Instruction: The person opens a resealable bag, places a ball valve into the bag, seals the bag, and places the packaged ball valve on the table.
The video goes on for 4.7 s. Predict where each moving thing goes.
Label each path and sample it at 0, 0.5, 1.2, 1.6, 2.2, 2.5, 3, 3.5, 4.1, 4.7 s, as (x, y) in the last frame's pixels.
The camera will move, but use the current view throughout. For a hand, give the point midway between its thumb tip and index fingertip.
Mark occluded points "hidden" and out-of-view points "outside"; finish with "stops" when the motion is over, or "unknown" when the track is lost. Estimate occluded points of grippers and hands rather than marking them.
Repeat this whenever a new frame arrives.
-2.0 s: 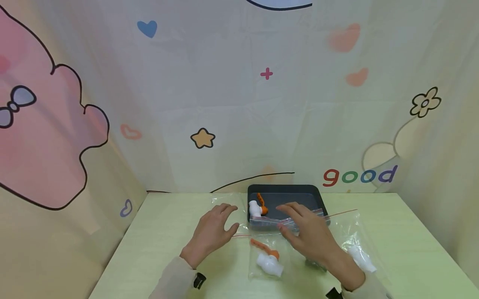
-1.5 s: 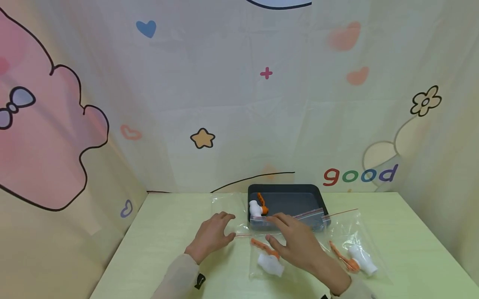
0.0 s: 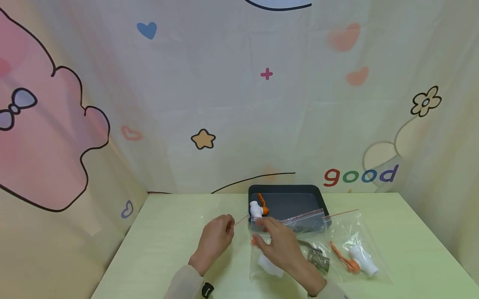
clear resealable bag with red strip: (228, 209) (239, 202) (257, 192) (256, 198) (269, 200) (269, 202) (263, 220) (251, 228) (250, 230) (247, 231)
left hand: (234, 222) (237, 212) (254, 208) (253, 211) (245, 212) (249, 210) (247, 208) (238, 210) stops
right hand: (255, 225) (249, 215) (257, 207) (268, 210) (289, 208) (291, 207) (279, 211) (274, 208) (273, 188) (268, 196)

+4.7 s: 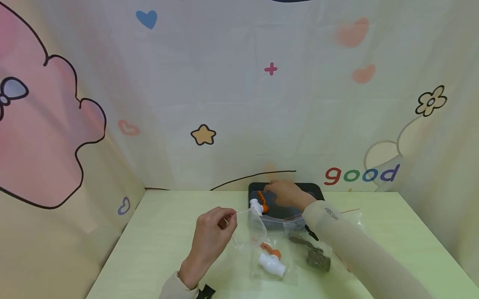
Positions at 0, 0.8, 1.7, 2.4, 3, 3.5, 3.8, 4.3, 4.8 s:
clear resealable bag with red strip: (250, 232) (250, 234) (250, 234) (252, 236) (254, 234) (257, 233) (258, 231) (260, 227) (262, 231)
white ball valve with orange handle: (258, 205) (259, 205) (265, 211) (267, 209) (280, 205) (285, 197) (289, 193) (293, 200) (279, 216)
left hand: (237, 212) (239, 213) (239, 214) (240, 215) (242, 214) (244, 213) (245, 212) (246, 210) (248, 209)
right hand: (268, 195) (266, 200) (277, 205) (276, 200) (282, 192) (291, 187) (298, 185) (307, 195) (296, 211)

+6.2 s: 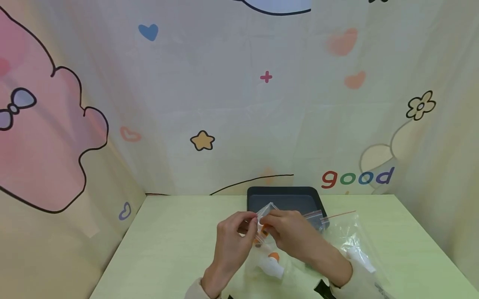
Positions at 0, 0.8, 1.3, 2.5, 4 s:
clear resealable bag with red strip: (262, 239) (261, 241) (260, 241) (260, 235) (275, 244)
white ball valve with orange handle: (260, 241) (256, 254) (255, 256) (257, 250) (273, 255)
left hand: (259, 214) (255, 212) (250, 210) (248, 207) (269, 212)
right hand: (263, 223) (258, 224) (263, 219) (268, 224) (284, 216)

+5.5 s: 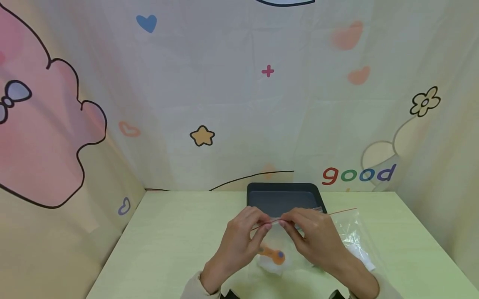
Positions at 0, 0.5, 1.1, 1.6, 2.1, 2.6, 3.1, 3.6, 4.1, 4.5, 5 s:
clear resealable bag with red strip: (275, 248) (274, 247) (273, 248) (273, 248) (274, 247) (275, 246) (275, 245) (276, 244) (279, 243) (283, 242) (285, 241)
white ball valve with orange handle: (272, 258) (272, 258) (272, 258) (271, 259) (272, 258) (274, 257) (273, 255) (274, 254) (278, 253) (281, 253) (284, 252)
left hand: (271, 221) (268, 221) (264, 224) (262, 225) (260, 225) (260, 226) (258, 226) (256, 226) (256, 227) stops
right hand: (279, 218) (281, 217) (281, 217) (282, 217) (283, 216) (286, 215) (287, 214) (289, 213) (292, 212) (297, 212) (299, 211)

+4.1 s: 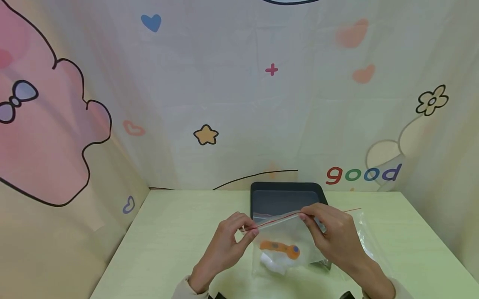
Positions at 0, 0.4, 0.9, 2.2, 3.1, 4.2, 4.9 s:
clear resealable bag with red strip: (283, 243) (287, 242) (289, 241) (286, 244) (287, 241) (234, 256) (225, 259)
white ball valve with orange handle: (281, 252) (285, 253) (288, 252) (284, 255) (282, 252) (227, 264) (217, 266)
left hand: (259, 226) (258, 227) (256, 227) (268, 227) (253, 223) (210, 232) (205, 230)
right hand: (296, 212) (301, 212) (303, 211) (297, 214) (304, 212) (265, 232) (254, 233)

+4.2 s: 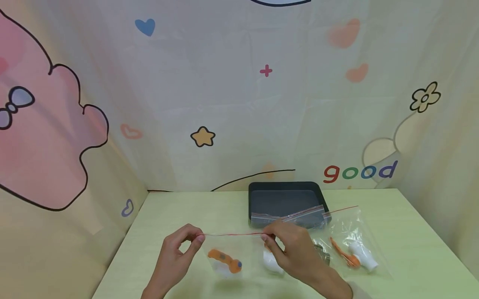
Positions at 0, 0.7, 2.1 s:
clear resealable bag with red strip: (232, 256) (223, 259) (230, 244)
left hand: (208, 233) (203, 231) (214, 214)
right hand: (262, 231) (251, 233) (253, 207)

